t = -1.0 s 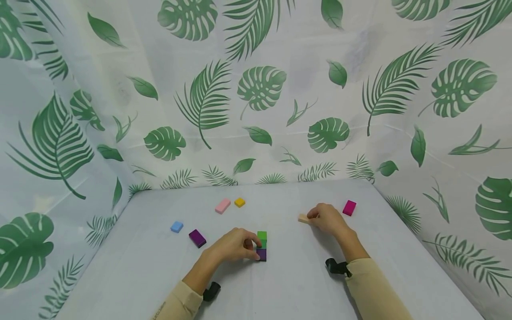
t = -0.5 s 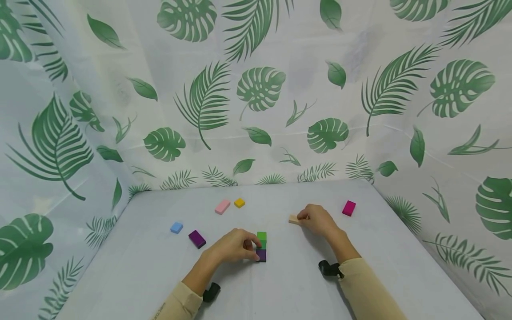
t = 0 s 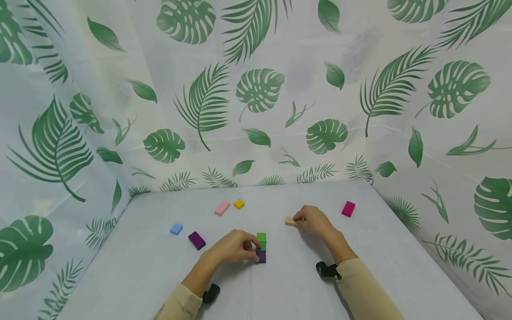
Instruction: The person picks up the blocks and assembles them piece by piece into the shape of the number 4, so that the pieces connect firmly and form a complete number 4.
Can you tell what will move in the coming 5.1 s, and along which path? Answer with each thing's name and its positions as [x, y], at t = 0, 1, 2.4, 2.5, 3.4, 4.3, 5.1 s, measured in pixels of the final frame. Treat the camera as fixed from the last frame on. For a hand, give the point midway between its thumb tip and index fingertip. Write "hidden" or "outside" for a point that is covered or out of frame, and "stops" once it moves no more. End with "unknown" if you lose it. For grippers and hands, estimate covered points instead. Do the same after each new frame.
beige wooden block: [292, 221] [283, 223] [273, 226] [272, 226] [270, 226] [267, 227] [265, 227]
right hand: [303, 220] [294, 222] [283, 224] [283, 224] [281, 225] [278, 226] [276, 228]

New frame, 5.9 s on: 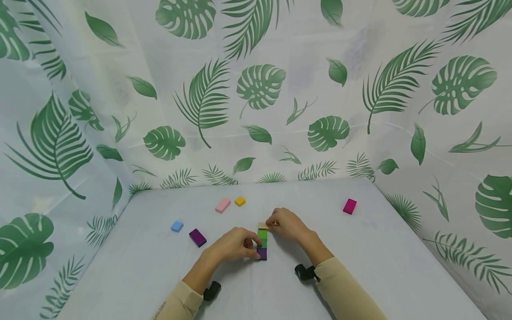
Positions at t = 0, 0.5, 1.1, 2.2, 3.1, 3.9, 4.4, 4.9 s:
right hand: [276, 225] [276, 226] [275, 227] [275, 228] [275, 228] [272, 237] [272, 242] [271, 245]

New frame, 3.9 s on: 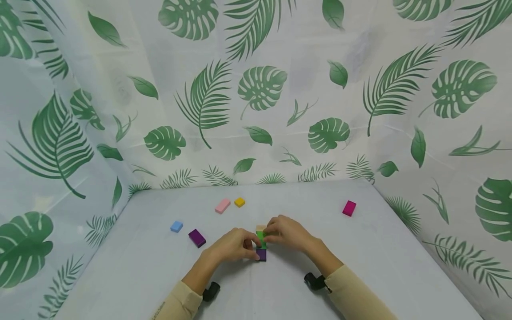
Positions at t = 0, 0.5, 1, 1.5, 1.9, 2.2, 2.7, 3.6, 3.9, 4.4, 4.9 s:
left hand: [269, 253] [269, 253] [268, 253] [269, 253] [269, 253] [269, 253] [265, 246] [240, 227] [233, 225] [224, 224] [218, 229]

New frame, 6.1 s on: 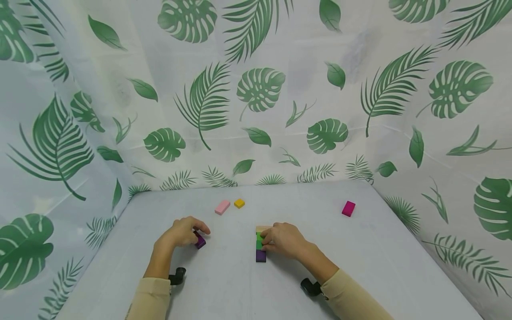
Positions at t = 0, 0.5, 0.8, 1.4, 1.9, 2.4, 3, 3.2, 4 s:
long purple block: [199, 240] [202, 237] [202, 237] [201, 238] [205, 238] [207, 237] [214, 234] [215, 234] [221, 233]
left hand: [210, 237] [214, 239] [214, 239] [212, 238] [215, 238] [217, 237] [225, 234] [227, 234] [233, 232]

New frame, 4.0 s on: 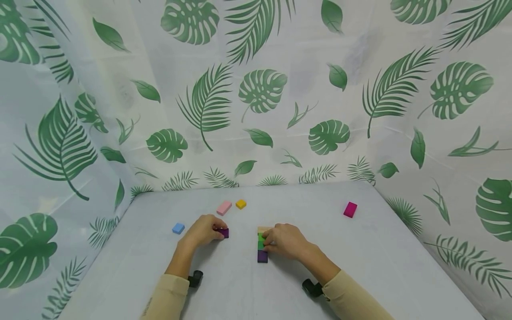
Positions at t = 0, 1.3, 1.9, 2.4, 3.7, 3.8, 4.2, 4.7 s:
long purple block: [223, 233] [239, 228] [246, 228] [248, 229] stops
left hand: [235, 232] [251, 228] [257, 228] [260, 229] stops

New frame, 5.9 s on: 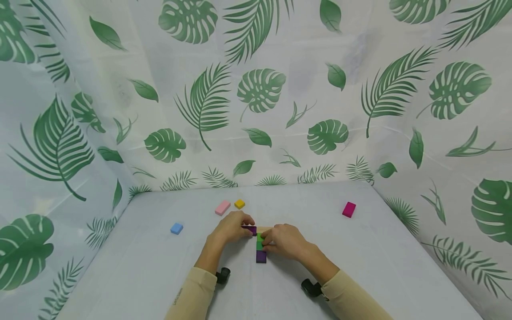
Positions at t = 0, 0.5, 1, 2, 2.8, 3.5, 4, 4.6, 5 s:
left hand: [262, 229] [258, 220] [250, 216] [234, 210] [213, 209] [203, 210] [197, 217] [191, 222] [188, 224]

